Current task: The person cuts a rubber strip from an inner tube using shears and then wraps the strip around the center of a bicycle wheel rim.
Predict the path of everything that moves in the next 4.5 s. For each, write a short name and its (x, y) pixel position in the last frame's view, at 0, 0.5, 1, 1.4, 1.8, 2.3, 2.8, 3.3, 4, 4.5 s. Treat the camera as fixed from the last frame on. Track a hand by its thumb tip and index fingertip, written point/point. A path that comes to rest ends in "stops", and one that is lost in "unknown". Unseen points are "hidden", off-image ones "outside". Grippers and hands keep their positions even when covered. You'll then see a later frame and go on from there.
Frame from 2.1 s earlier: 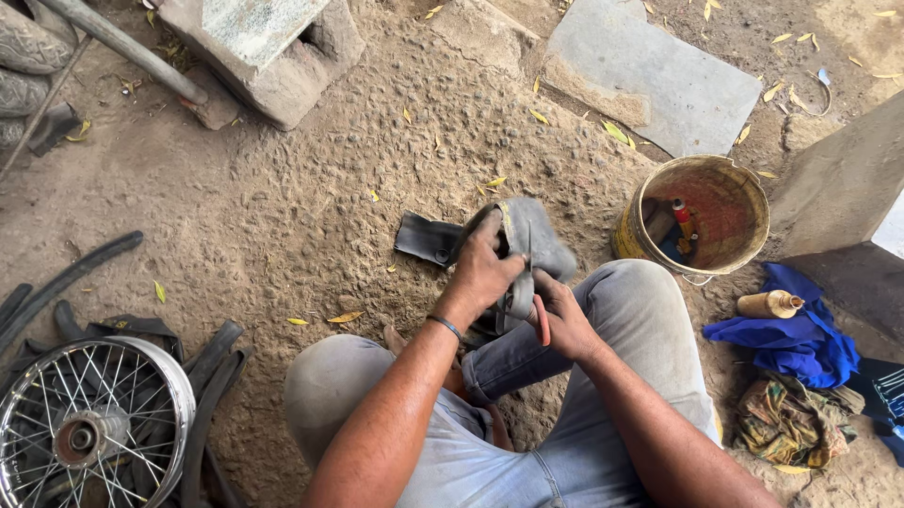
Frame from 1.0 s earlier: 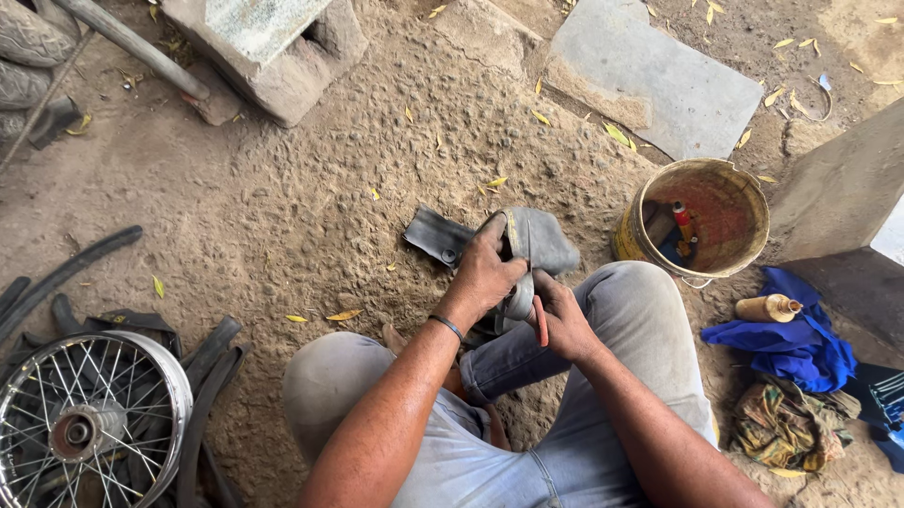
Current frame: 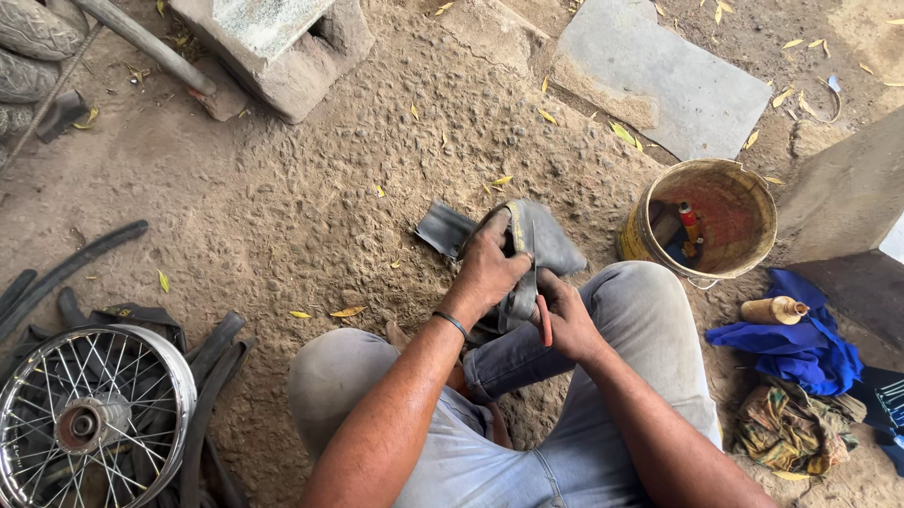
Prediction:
left hand: (523, 252)/(516, 210) (525, 261)/(516, 219) (529, 255)/(530, 216) (529, 262)/(524, 218) (530, 254)/(532, 224) (527, 255)/(525, 216) (533, 263)/(529, 217) (527, 253)/(525, 221) stops

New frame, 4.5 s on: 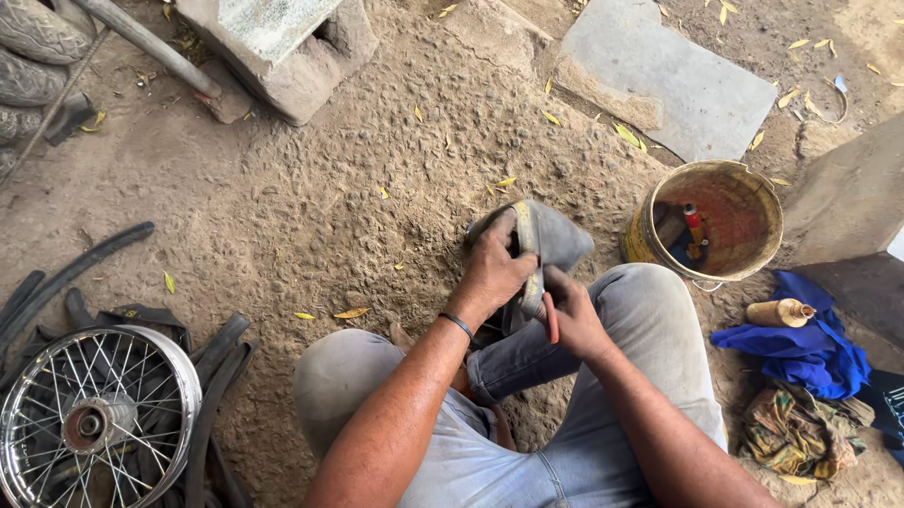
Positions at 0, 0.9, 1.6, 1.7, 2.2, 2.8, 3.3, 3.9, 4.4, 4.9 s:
left hand: (532, 255)/(528, 221) (529, 254)/(530, 215) (530, 257)/(529, 210) (526, 246)/(530, 214) (534, 254)/(528, 203) (527, 249)/(532, 232) (533, 259)/(534, 214) (526, 248)/(531, 218) (530, 251)/(531, 210) (526, 241)/(530, 219)

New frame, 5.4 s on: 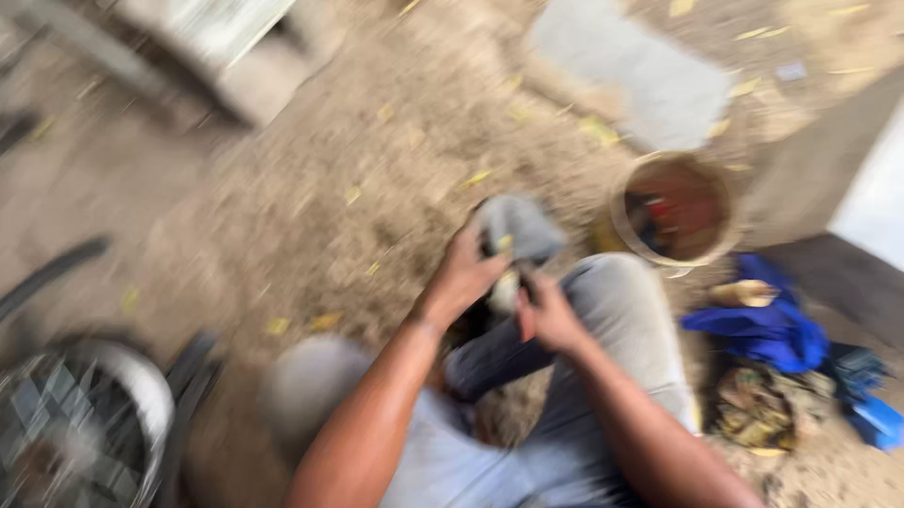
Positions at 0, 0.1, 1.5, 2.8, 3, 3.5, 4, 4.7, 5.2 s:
red-handled shears: (520, 288) (505, 289) (510, 288) (518, 285) (508, 291) (515, 285) (502, 292) stops
left hand: (503, 252)/(502, 208) (501, 250)/(501, 210) (497, 252)/(490, 207) (503, 266)/(495, 213) (496, 251)/(501, 218) (500, 263)/(502, 212) (489, 252)/(496, 222) (501, 272)/(506, 224) (495, 254)/(478, 204)

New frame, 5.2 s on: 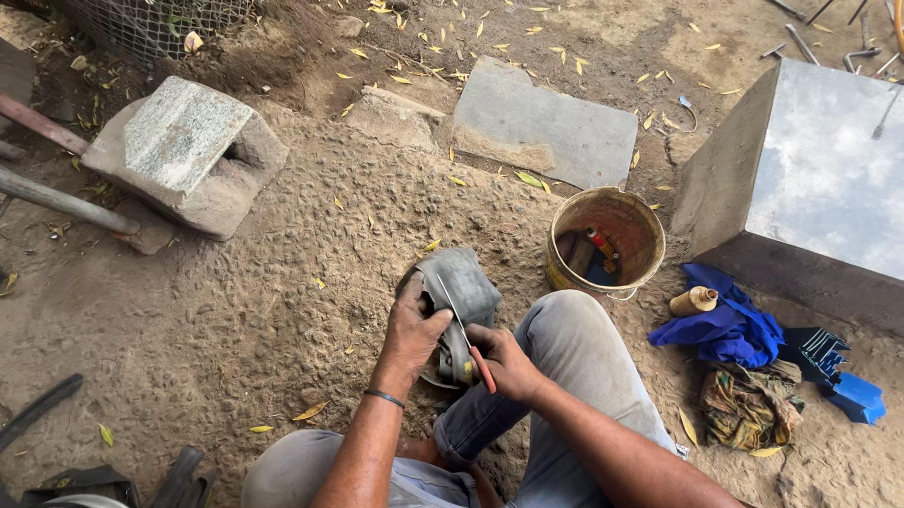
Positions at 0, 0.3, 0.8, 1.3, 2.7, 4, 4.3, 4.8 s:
left hand: (450, 312)/(428, 269) (452, 315)/(443, 272) (456, 315)/(442, 275) (448, 312)/(437, 269) (448, 306)/(439, 272) (452, 308)/(452, 278) (459, 315)/(448, 277) (463, 322)/(455, 285)

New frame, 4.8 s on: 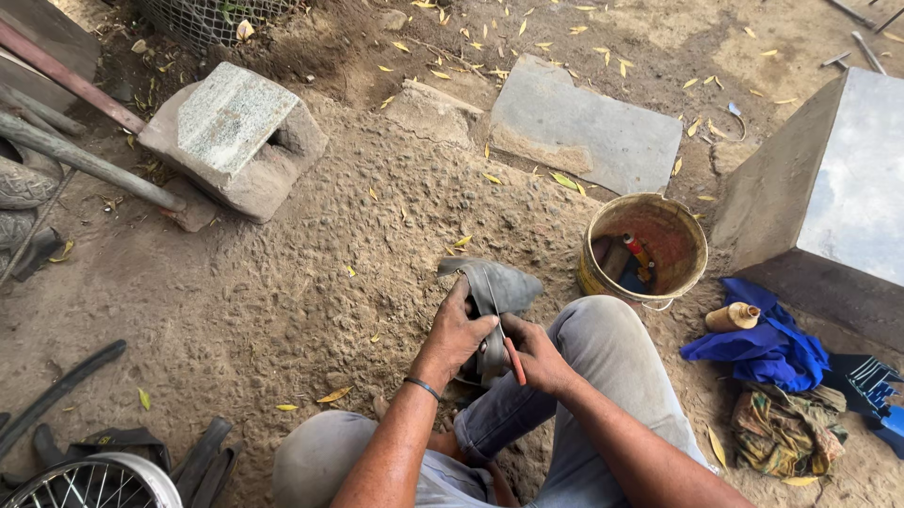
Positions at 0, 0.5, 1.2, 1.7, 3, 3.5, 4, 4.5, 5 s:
left hand: (491, 319)/(485, 282) (480, 313)/(460, 264) (484, 315)/(471, 271) (481, 300)/(483, 294) (484, 301)/(483, 301) (479, 302)/(478, 309) (482, 307)/(480, 314) (473, 300)/(474, 309) (480, 301)/(482, 312)

